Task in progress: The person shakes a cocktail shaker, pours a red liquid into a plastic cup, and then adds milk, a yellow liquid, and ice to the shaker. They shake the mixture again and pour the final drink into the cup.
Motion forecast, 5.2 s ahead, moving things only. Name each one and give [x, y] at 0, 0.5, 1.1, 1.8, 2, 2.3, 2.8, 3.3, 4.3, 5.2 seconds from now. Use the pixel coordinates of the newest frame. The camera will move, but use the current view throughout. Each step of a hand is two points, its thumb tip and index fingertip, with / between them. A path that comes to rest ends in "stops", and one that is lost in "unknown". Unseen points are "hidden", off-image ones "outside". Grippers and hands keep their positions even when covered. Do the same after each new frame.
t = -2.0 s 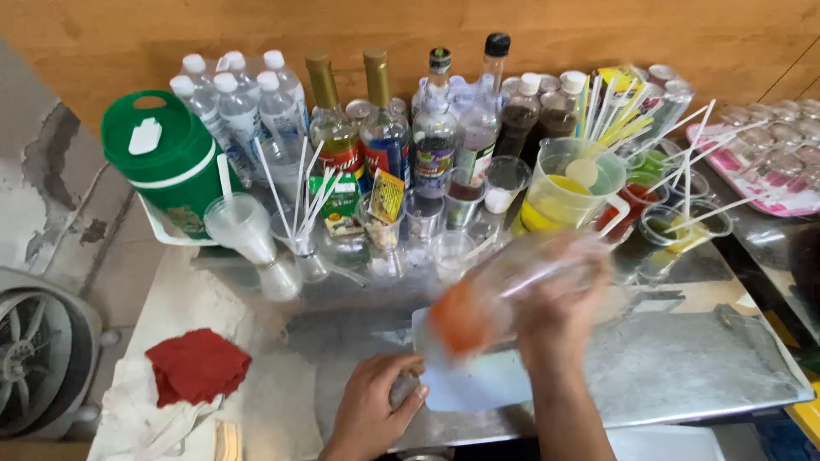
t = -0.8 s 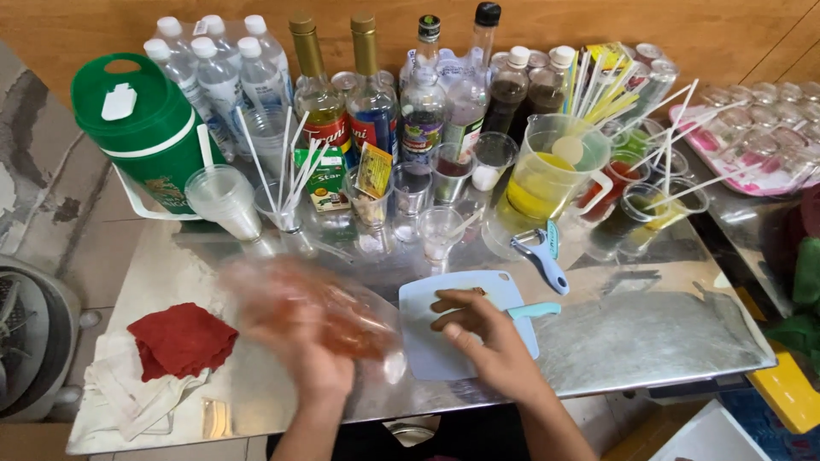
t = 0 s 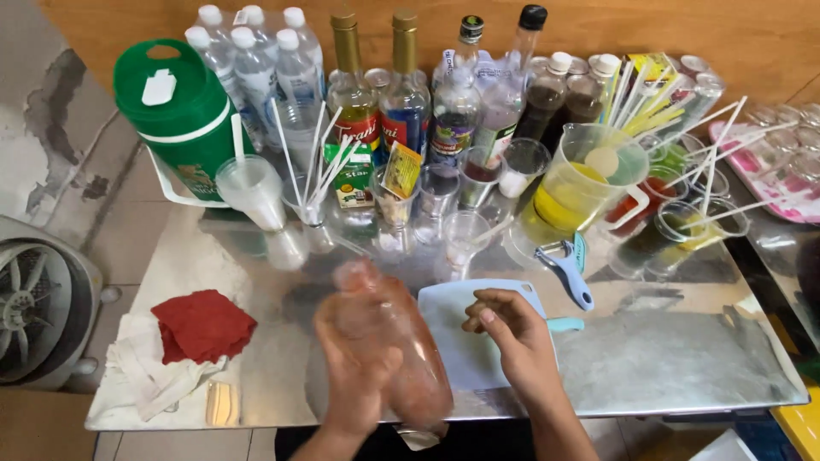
clear plastic cocktail shaker: [400, 348] [335, 314] [347, 318] [346, 316] [346, 314] [378, 329] [408, 348] [407, 322] [485, 329] [382, 305]
small clear shaker cap: [359, 279] [263, 274] [280, 273] [270, 267] [268, 265] [323, 272] [368, 293] [328, 348] [409, 346] [299, 316]
left hand: [394, 355]/[353, 303] [324, 305]/[270, 297] [360, 319]/[294, 280] [342, 318]/[278, 280] [326, 301]/[294, 271] [365, 320]/[320, 289] [417, 368]/[350, 298] [416, 378]/[310, 339] [459, 396]/[377, 331] [346, 342]/[309, 323]
right hand: [483, 310]/[477, 297] [471, 318]/[464, 304] [467, 317]/[460, 304] [459, 324]/[453, 309] [455, 329]/[447, 316] [444, 355]/[428, 316] [440, 372]/[418, 313] [484, 295]/[471, 268] [513, 333]/[543, 313] [446, 350]/[476, 304]

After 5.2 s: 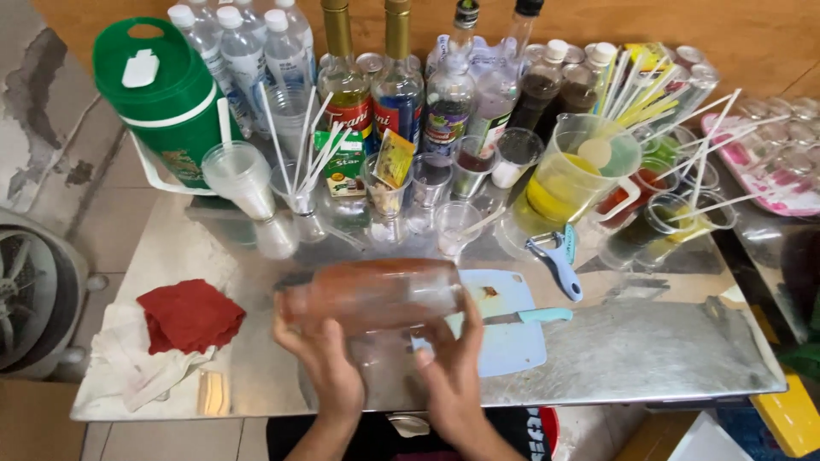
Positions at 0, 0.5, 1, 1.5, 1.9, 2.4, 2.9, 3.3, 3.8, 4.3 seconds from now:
clear plastic cocktail shaker: [378, 295] [441, 297] [436, 303] [407, 297] [391, 307] [478, 301] [446, 306] [393, 250] [460, 282] [397, 288]
small clear shaker cap: [295, 305] [366, 314] [350, 313] [314, 314] [307, 335] [402, 322] [357, 325] [470, 263] [459, 286] [449, 307]
left hand: [342, 331]/[305, 311] [404, 354]/[345, 303] [355, 319]/[371, 297] [358, 339]/[318, 307] [358, 346]/[304, 331] [420, 349]/[374, 301] [414, 348]/[374, 294] [305, 249]/[329, 215] [458, 332]/[420, 271] [332, 253]/[359, 242]
right hand: [441, 339]/[471, 294] [492, 313]/[514, 284] [478, 328]/[518, 298] [479, 334]/[500, 290] [463, 331]/[481, 280] [509, 300]/[539, 276] [505, 315]/[528, 294] [442, 315]/[475, 266] [525, 259]/[495, 250] [409, 321]/[425, 286]

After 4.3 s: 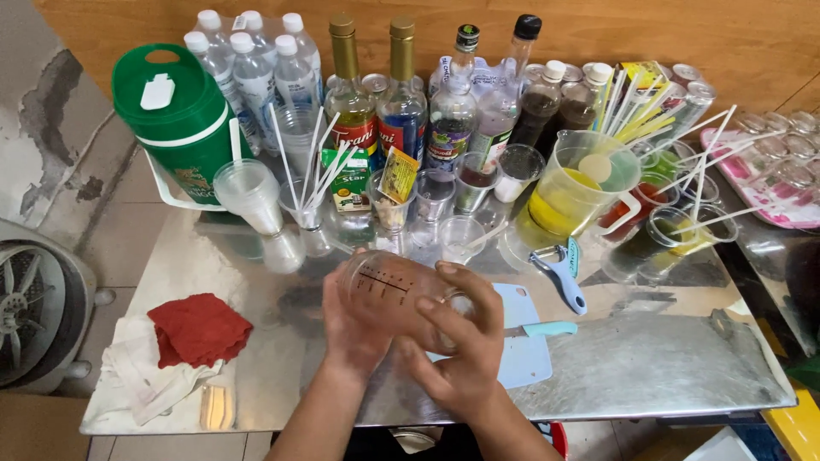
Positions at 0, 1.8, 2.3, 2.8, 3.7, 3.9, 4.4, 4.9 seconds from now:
clear plastic cocktail shaker: [404, 301] [467, 214] [503, 242] [554, 243] [445, 252] [447, 260] [417, 235] [409, 227]
small clear shaker cap: [455, 320] [499, 135] [569, 201] [642, 214] [523, 250] [517, 261] [473, 210] [467, 201]
left hand: [340, 266]/[366, 256] [446, 310]/[405, 223] [443, 305]/[417, 242] [423, 293]/[382, 213] [394, 261]/[401, 239] [385, 242]/[406, 244] [358, 220]/[396, 244] [354, 217]/[389, 239]
right hand: [416, 334]/[432, 300] [461, 268]/[457, 207] [539, 239]/[600, 195] [615, 251]/[629, 218] [524, 245]/[514, 230] [504, 268]/[506, 242] [467, 235]/[456, 206] [471, 220]/[459, 209]

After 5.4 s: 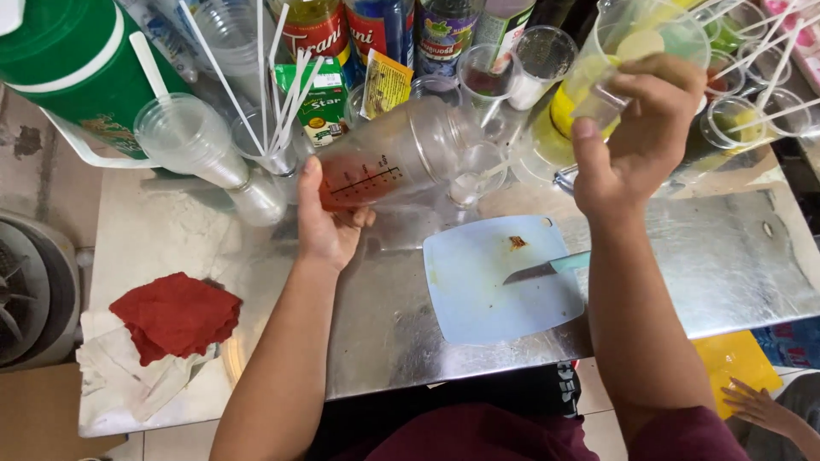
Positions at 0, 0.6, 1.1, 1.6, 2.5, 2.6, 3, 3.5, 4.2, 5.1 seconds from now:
clear plastic cocktail shaker: [391, 156] [388, 169] [380, 172] [376, 173] [391, 170] [392, 170] [416, 160] [462, 133] [499, 107] [496, 87]
small clear shaker cap: [602, 105] [580, 122] [567, 122] [552, 127] [540, 129] [538, 131] [530, 138] stops
left hand: [314, 163]/[359, 173] [325, 168]/[328, 153] [326, 173]/[317, 152] [324, 176]/[312, 150] [332, 166]/[316, 132] [334, 161]/[318, 130] [378, 139]/[349, 103] [472, 106]/[432, 62] [526, 73]/[494, 19] [523, 37]/outside
right hand: [583, 115]/[612, 86] [566, 127]/[588, 99] [557, 127]/[568, 103] [542, 132]/[553, 108] [527, 134]/[542, 107] [525, 135]/[539, 108] [518, 142]/[529, 113] [518, 145]/[525, 117] stops

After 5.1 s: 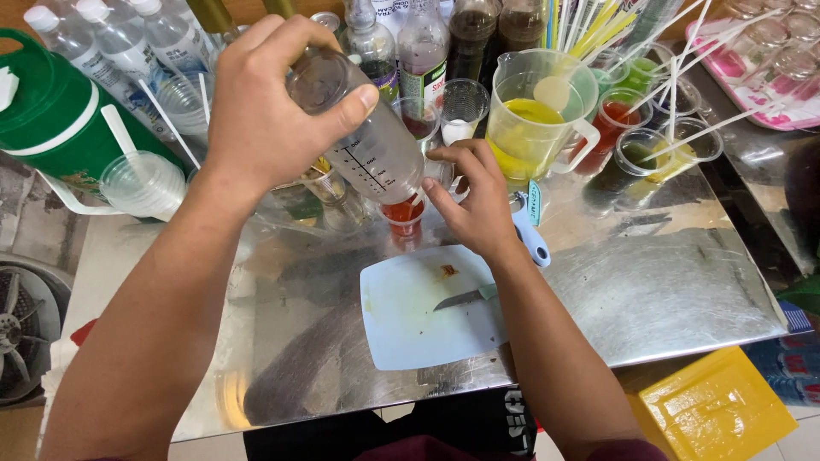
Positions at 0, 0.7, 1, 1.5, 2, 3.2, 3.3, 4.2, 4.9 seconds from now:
clear plastic cocktail shaker: [361, 131] [345, 170] [343, 177] [343, 179] [324, 190] [370, 219] [374, 222] [325, 212] [322, 216]
small clear shaker cap: [439, 172] [436, 174] [436, 175] [434, 177] [439, 165] [424, 180] [442, 197] [314, 186] [310, 179]
clear plastic cup with a white spoon: [404, 209] [404, 209] [404, 209] [404, 209] [404, 209] hidden hidden [402, 204] [604, 151]
left hand: [372, 91]/[335, 56] [299, 122]/[284, 114] [280, 136]/[272, 133] [315, 167]/[282, 143] [254, 193]/[256, 179] [340, 275]/[319, 219] [352, 281]/[325, 215] [359, 256]/[310, 199] [353, 253]/[306, 196]
right hand: [427, 179]/[429, 155] [424, 179]/[427, 156] [423, 181]/[425, 155] [421, 182]/[425, 156] [426, 174]/[445, 141] [378, 255]/[425, 168] [374, 265]/[415, 187] [388, 227]/[398, 166] [608, 161]/[628, 64]

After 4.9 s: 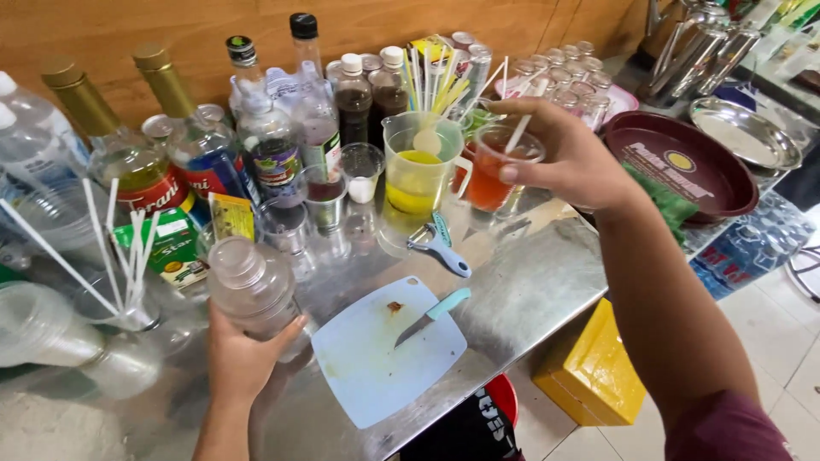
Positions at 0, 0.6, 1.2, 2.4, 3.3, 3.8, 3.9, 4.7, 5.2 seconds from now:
clear plastic cocktail shaker: [256, 295] [253, 297] [252, 294] [259, 270] [260, 268] [258, 264] [258, 264] [263, 266] [259, 271]
small clear shaker cap: [234, 261] [226, 264] [225, 266] [244, 235] [257, 226] [258, 219] [258, 219] [258, 224] [250, 232]
clear plastic cup with a white spoon: [497, 169] [536, 207] [531, 205] [353, 263] [329, 276] stops
green milk carton: [167, 250] [167, 250] [167, 250] [167, 250] [167, 250] [176, 244] [178, 240] [188, 132] [417, 227]
left hand: [301, 321]/[231, 280] [302, 321]/[234, 284] [302, 322]/[238, 288] [292, 303]/[220, 277] [289, 297]/[221, 274] [288, 302]/[220, 275] [290, 304]/[219, 274] [295, 299]/[229, 271] [302, 303]/[232, 277]
right hand: [501, 175]/[489, 111] [525, 211]/[542, 167] [524, 227]/[537, 175] [352, 275]/[342, 226] [252, 205]/[238, 171] [198, 237]/[173, 210] [203, 246]/[184, 209] [175, 126]/[166, 66] [428, 228]/[432, 192]

